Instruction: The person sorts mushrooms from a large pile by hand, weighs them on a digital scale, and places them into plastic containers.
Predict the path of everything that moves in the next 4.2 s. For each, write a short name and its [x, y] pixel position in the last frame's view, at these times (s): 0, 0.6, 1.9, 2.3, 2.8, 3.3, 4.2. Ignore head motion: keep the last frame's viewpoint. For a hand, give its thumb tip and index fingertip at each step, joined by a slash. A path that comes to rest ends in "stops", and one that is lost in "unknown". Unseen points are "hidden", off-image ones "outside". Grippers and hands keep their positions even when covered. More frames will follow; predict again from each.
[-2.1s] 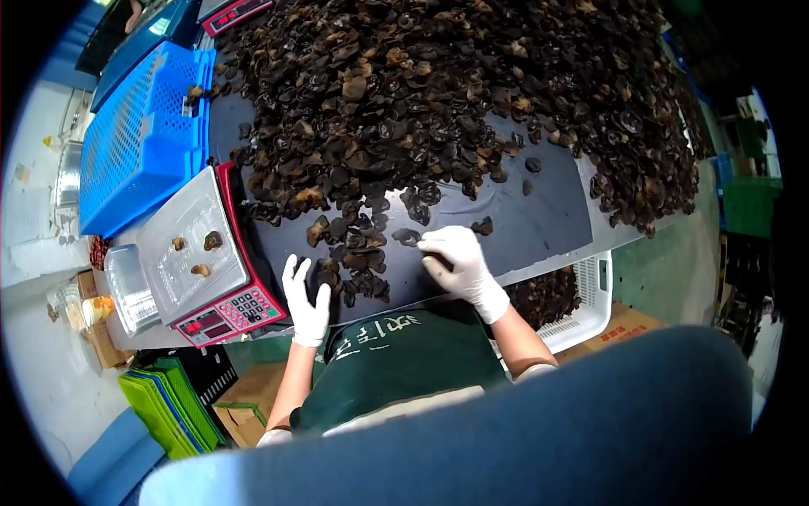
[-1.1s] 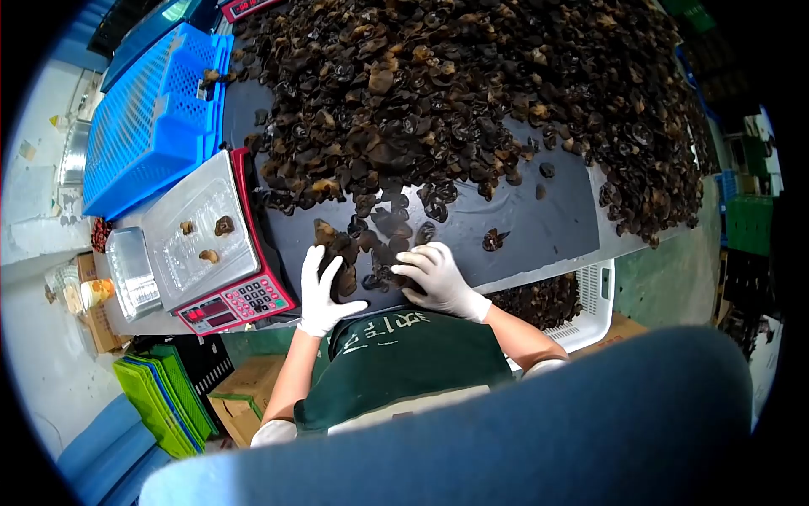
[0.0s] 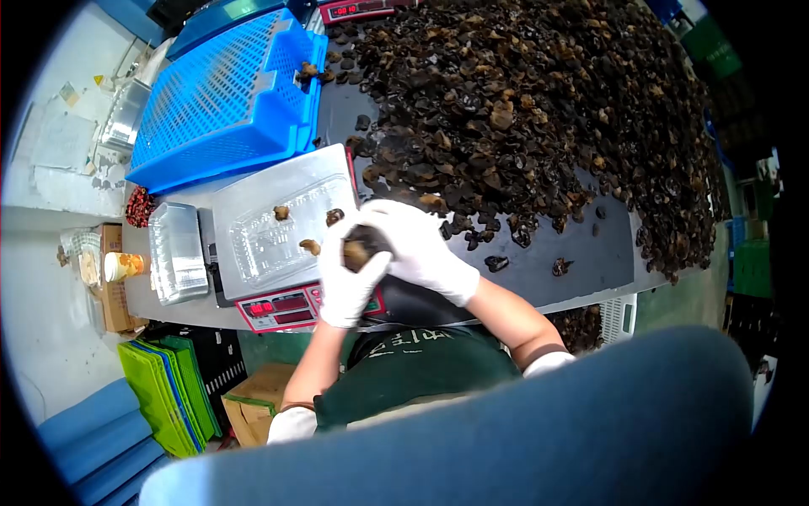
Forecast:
handful of dark mushrooms: [364, 247] [289, 229] stops
handful of dark mushrooms: hidden hidden [442, 258] [422, 263] [436, 254] [459, 253] [472, 231]
left hand: [388, 256]/[360, 220] [259, 248]/[235, 217] [436, 272]/[436, 254] [420, 281]/[406, 253] [439, 280]/[425, 235] [453, 280]/[447, 237] [446, 227]/[458, 217]
right hand: [374, 246]/[357, 220] [328, 232]/[322, 181] [450, 237]/[451, 218] [449, 232]/[446, 229] [449, 250]/[448, 237] [475, 258]/[471, 256] [497, 253]/[503, 231]

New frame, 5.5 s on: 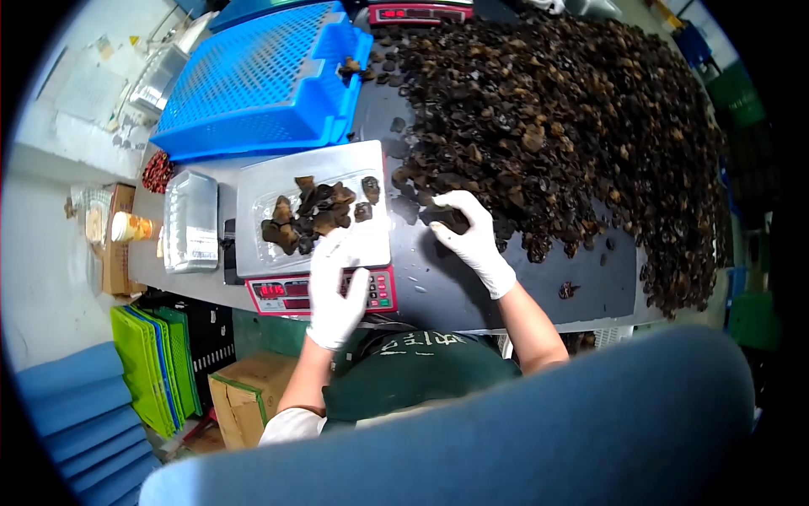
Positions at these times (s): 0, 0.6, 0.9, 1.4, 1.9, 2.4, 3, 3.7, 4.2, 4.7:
clear plastic tray: [312, 218] [312, 218] [312, 218] [312, 218] [312, 218] [312, 218] [312, 218] [312, 218] [322, 220] [277, 112]
handful of dark mushrooms: [436, 215] [333, 209] [333, 209] [321, 211] [311, 211] [333, 208] hidden hidden hidden hidden
left hand: [362, 271]/[356, 241] [305, 220]/[298, 189] [257, 212]/[250, 182] [260, 216]/[249, 184] [263, 216]/[254, 184] [286, 254]/[262, 189] [326, 247]/[322, 195] [267, 248]/[243, 219] [273, 256]/[265, 238] [225, 152]/[223, 140]
right hand: [432, 228]/[436, 203] [334, 241]/[333, 172] [342, 195]/[342, 158] [329, 211]/[321, 181] [310, 215]/[303, 195] [464, 208]/[464, 194] [332, 238]/[335, 189] [387, 154]/[392, 141] [391, 224]/[389, 209] [328, 101]/[330, 89]

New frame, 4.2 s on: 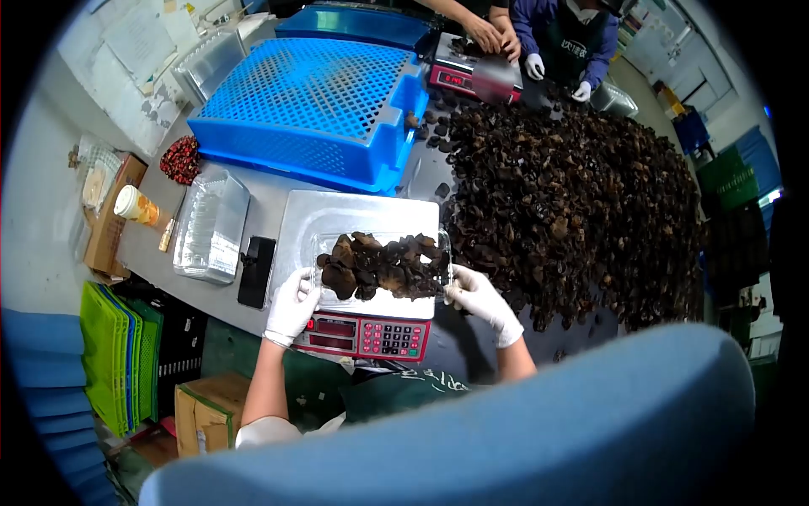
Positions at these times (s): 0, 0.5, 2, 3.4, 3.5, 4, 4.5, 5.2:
clear plastic tray: [377, 266] [349, 146] [313, 83] stops
clear plastic tray: hidden hidden [281, 201] [346, 255] stops
handful of dark mushrooms: hidden hidden [487, 297] [489, 337] stops
left hand: [318, 290]/[310, 269] [282, 167]/[281, 154] [270, 256]/[270, 250] [483, 332]/[490, 315] [477, 342]/[486, 321] [451, 343]/[450, 313] [448, 355]/[452, 319] [454, 346]/[462, 310]
right hand: [445, 284]/[439, 269] [412, 156]/[410, 144] [481, 314]/[486, 301] [498, 351]/[508, 327] [503, 361]/[512, 339] [522, 371]/[539, 349] [518, 376]/[540, 352] [504, 381]/[540, 353]

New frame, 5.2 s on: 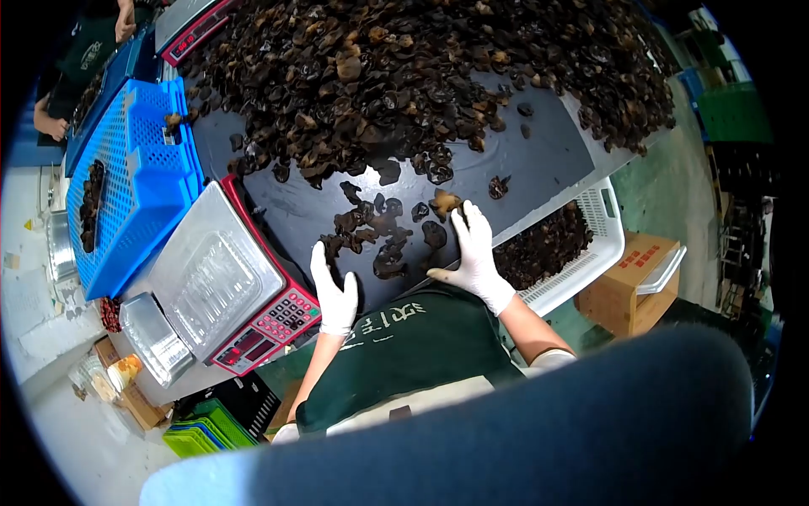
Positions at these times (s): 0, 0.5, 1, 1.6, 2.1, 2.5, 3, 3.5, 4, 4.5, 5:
handful of dark mushrooms: [383, 235] [368, 222] [417, 195] [433, 206] [310, 230] [199, 304] [206, 294] stops
dark mushroom piece: [498, 187] [498, 187] [498, 187] [498, 187] [498, 187] [498, 187] [498, 187] [498, 187] [498, 187] [500, 179] [475, 204]
small bunch of dark mushrooms: hidden hidden hidden hidden hidden hidden hidden hidden hidden [396, 177] [418, 176]
left hand: [349, 275]/[319, 241] [359, 229]/[359, 190] [354, 259]/[352, 242] [358, 232]/[359, 221] [230, 297]/[223, 294] [190, 304]/[181, 297] [172, 336]/[163, 322] [348, 226]/[353, 204] [399, 188]/[400, 164] [397, 194]/[400, 182] [428, 185]/[427, 177]
right hand: [435, 269]/[452, 213] [370, 240]/[362, 186] [402, 194]/[400, 188] [441, 175]/[427, 176] [293, 200]/[283, 203] [202, 318]/[183, 296] [376, 195]/[373, 181] [376, 254]/[375, 224] [427, 171]/[442, 145] [494, 173]/[501, 167] [476, 200]/[480, 192]

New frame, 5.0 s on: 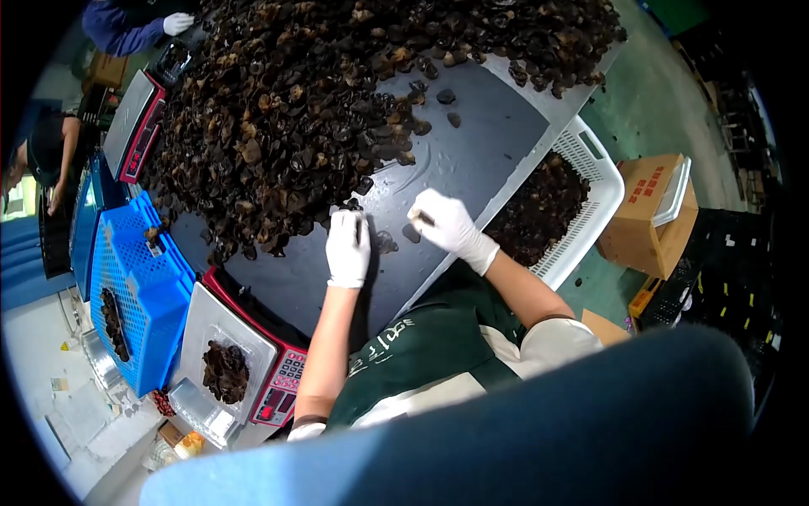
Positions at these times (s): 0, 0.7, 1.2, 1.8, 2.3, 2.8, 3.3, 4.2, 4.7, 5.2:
small bunch of dark mushrooms: [354, 218] [328, 293] [224, 407] [204, 402] hidden hidden hidden hidden hidden hidden
left hand: [367, 222]/[363, 215] [328, 286]/[325, 274] [221, 400]/[211, 392] [197, 412]/[192, 393] [228, 408]/[188, 398] [229, 389]/[195, 377] [347, 317]/[329, 290] [381, 327]/[368, 305] [269, 385]/[241, 369] [233, 406]/[209, 398]
right hand: [415, 220]/[415, 212] [379, 259]/[371, 241] [248, 338]/[248, 331] [215, 408]/[190, 393] [273, 298]/[256, 283] [443, 227]/[470, 197] [354, 206]/[347, 193] [422, 155]/[413, 146] [262, 369]/[252, 368] [222, 390]/[201, 386]

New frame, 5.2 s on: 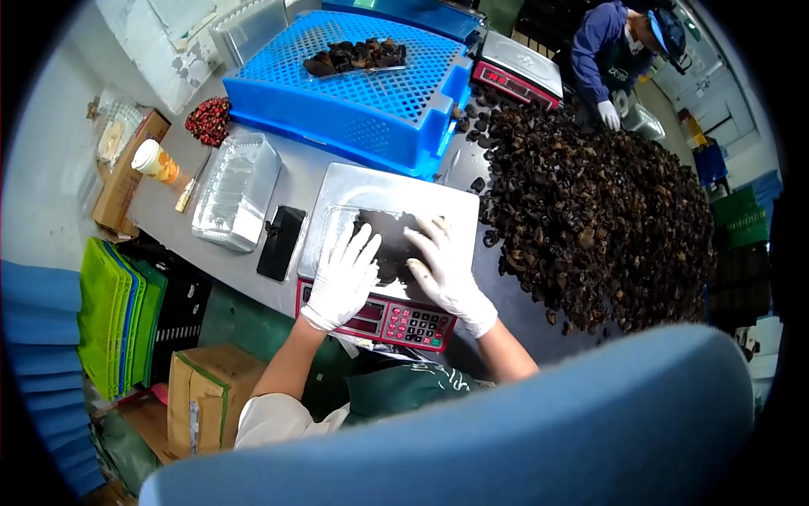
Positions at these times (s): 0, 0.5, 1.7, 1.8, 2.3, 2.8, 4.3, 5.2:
clear plastic tray: [386, 244] [386, 244] [386, 244] [386, 244] [386, 244] [386, 244] [394, 249] [362, 83]
left hand: [370, 271]/[371, 235] [336, 254]/[331, 211] [380, 275]/[375, 220] [382, 274]/[376, 220] [345, 245]/[325, 199] [306, 245]/[292, 213] [326, 245]/[324, 232] [305, 105]/[302, 97]
right hand: [414, 262]/[412, 231] [465, 243]/[467, 220] [497, 242]/[496, 235] [495, 244]/[495, 238] [503, 232]/[505, 225] [483, 234]/[479, 224] [461, 291]/[464, 273] [442, 161]/[434, 154]

